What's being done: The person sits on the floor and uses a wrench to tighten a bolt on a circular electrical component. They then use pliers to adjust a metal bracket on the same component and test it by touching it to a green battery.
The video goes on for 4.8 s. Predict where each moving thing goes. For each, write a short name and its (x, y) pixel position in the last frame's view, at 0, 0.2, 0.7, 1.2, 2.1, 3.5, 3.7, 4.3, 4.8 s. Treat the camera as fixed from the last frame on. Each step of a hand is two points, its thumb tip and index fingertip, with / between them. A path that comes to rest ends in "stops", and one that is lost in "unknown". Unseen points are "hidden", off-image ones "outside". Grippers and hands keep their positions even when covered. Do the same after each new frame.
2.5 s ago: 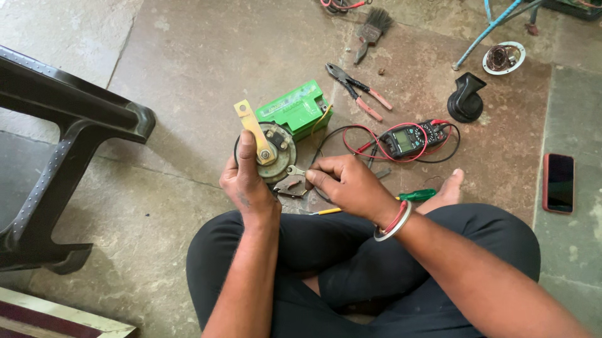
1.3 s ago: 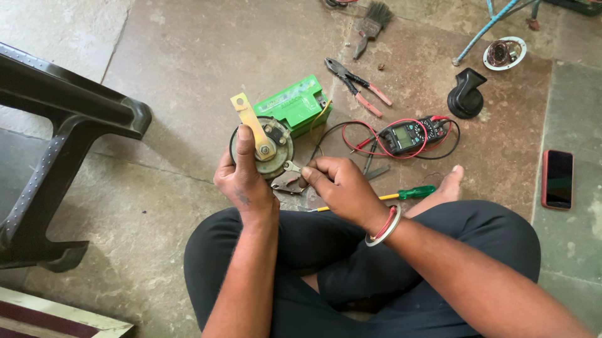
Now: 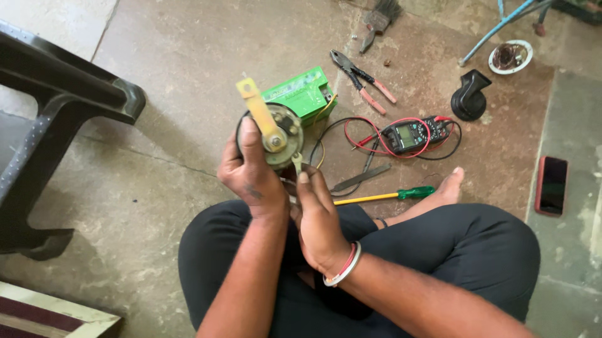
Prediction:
round black and silver horn with brass bracket: (273, 137) (263, 135) (255, 135) (247, 132) (267, 135) (260, 137) (259, 136) (263, 137) (271, 141)
small silver wrench: (300, 172) (295, 179) (289, 187) (297, 172) (306, 167) (298, 169) (297, 169) (293, 169) (298, 170)
left hand: (246, 127)/(259, 123) (236, 124)/(247, 120) (223, 119)/(245, 123) (215, 116)/(237, 124) (246, 117)/(253, 113) (234, 120)/(250, 122) (233, 121)/(248, 123) (235, 124)/(251, 122) (244, 131)/(258, 131)
right hand: (305, 176)/(290, 167) (293, 175)/(289, 177) (286, 177)/(282, 173) (298, 174)/(294, 170) (306, 166)/(309, 167) (296, 165)/(297, 147) (296, 165)/(301, 131) (298, 169)/(297, 141) (301, 170)/(288, 150)

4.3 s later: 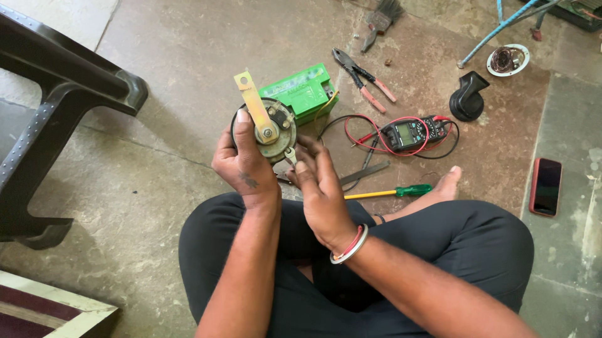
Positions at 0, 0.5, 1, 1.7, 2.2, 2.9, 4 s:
round black and silver horn with brass bracket: (266, 131) (274, 136) (275, 126) (266, 126) (269, 124) (251, 123) (272, 122)
small silver wrench: (294, 164) (300, 166) (296, 184) (294, 182) (296, 178) (282, 171) (320, 175)
left hand: (239, 117)/(254, 116) (248, 124)/(261, 125) (256, 112)/(253, 106) (242, 110)/(242, 103) (249, 108)/(248, 103) (213, 114)/(240, 116) (274, 116)/(256, 94)
right hand: (300, 164)/(299, 137) (303, 165)/(290, 145) (295, 171)/(301, 185) (289, 174)/(294, 187) (295, 164)/(290, 182) (281, 166)/(277, 175) (313, 158)/(302, 174)

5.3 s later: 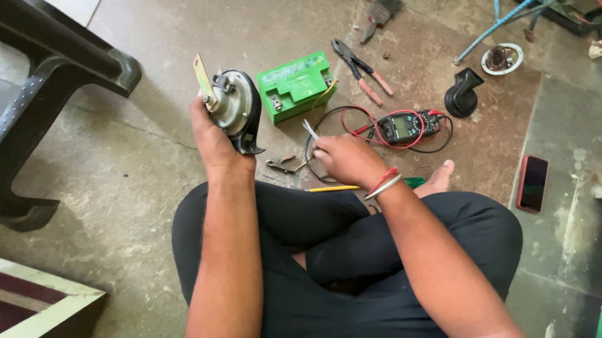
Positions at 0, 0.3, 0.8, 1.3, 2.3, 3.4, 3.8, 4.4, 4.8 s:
round black and silver horn with brass bracket: (234, 105) (228, 105) (238, 102) (244, 109) (253, 101) stops
small silver wrench: (313, 133) (327, 137) (347, 144) stops
metal alligator clip with yellow wire: (281, 166) (281, 166) (277, 172) (312, 138) (349, 109) (332, 104) (329, 103) stops
left hand: (197, 93)/(216, 87) (195, 102)/(215, 86) (205, 96)/(221, 87) (260, 99)/(231, 90) (270, 117)/(243, 82) stops
right hand: (317, 154)/(317, 153) (337, 154)/(345, 148) (287, 183)/(278, 154) (279, 146)/(291, 132) (294, 108)/(297, 90) (288, 102)/(282, 91) stops

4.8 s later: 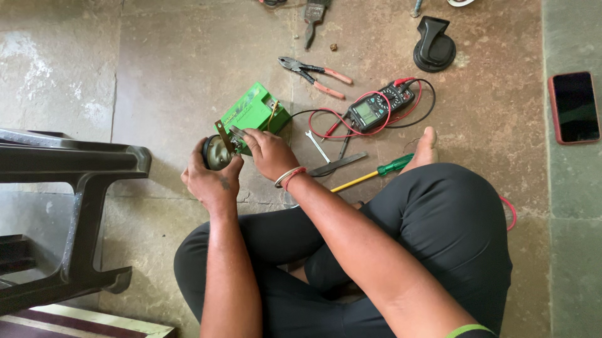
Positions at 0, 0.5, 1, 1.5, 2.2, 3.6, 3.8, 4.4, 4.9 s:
round black and silver horn with brass bracket: (218, 152) (217, 152) (217, 151) (218, 151) (242, 150) (248, 155) (247, 153) (242, 152) (230, 159)
metal alligator clip with yellow wire: (241, 135) (238, 137) (240, 132) (240, 138) hidden (272, 138) (273, 134) (270, 130) (262, 138)
left hand: (238, 159)/(206, 142) (236, 159)/(205, 140) (237, 159)/(206, 139) (237, 158)/(206, 139) (261, 158)/(228, 141) (265, 162)/(236, 146) (264, 160)/(235, 144) (261, 153)/(231, 143) (248, 163)/(219, 150)
right hand: (247, 137)/(246, 131) (242, 140)/(241, 132) (247, 133)/(246, 127) (245, 139)/(244, 131) (266, 140)/(258, 137) (281, 136)/(281, 129) (280, 136)/(284, 127) (273, 139)/(281, 122) (262, 136)/(260, 134)

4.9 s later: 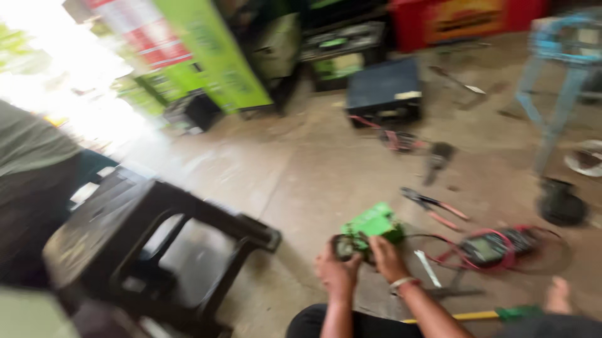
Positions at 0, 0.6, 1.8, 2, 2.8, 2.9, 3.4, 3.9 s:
round black and silver horn with brass bracket: (344, 248) (342, 249) (341, 250) (331, 246) (339, 241) (339, 245) (319, 261) (329, 257)
metal alligator clip with yellow wire: (373, 239) (359, 246) (371, 237) (358, 261) (353, 301) stops
left hand: (358, 256)/(337, 237) (355, 259)/(334, 236) (355, 261)/(334, 238) (348, 248)/(326, 236) (318, 235)/(333, 227) (317, 239)/(335, 230) (301, 258)/(330, 247) (310, 258)/(349, 245)
right hand: (372, 238)/(368, 236) (364, 242)/(360, 245) (375, 236)/(374, 243) (359, 265)/(369, 264) (411, 232)/(405, 223) (420, 220)/(415, 205) (430, 212)/(428, 191) (388, 237)/(386, 208)

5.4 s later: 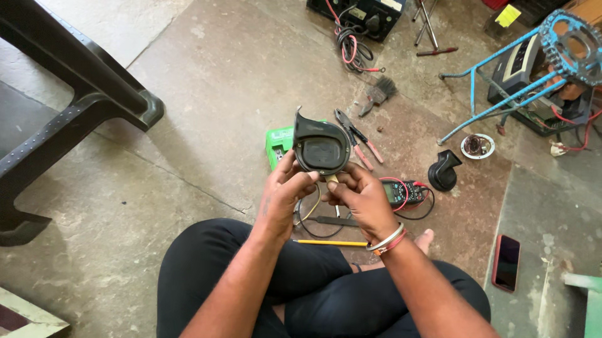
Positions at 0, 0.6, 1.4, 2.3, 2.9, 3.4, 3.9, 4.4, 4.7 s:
round black and silver horn with brass bracket: (321, 147) (319, 147) (317, 148) (297, 153) (282, 171) (273, 171) (271, 161) (259, 149) (260, 153)
pliers with orange and black handles: (356, 137) (356, 137) (356, 137) (356, 137) (356, 137) (356, 137) (359, 139) (370, 133) (328, 206)
left hand: (312, 173)/(312, 146) (319, 180)/(312, 148) (316, 180)/(308, 145) (288, 158)/(304, 148) (253, 152)/(303, 132) (270, 161)/(281, 133) (250, 150)/(277, 124) (238, 142)/(254, 107) (230, 144)/(256, 113)
right hand: (332, 184)/(329, 166) (331, 186)/(333, 162) (333, 186)/(333, 160) (324, 189)/(328, 160) (301, 217)/(313, 176) (324, 191)/(325, 161) (357, 160)/(374, 137) (370, 156)/(366, 155) (339, 246)/(315, 226)

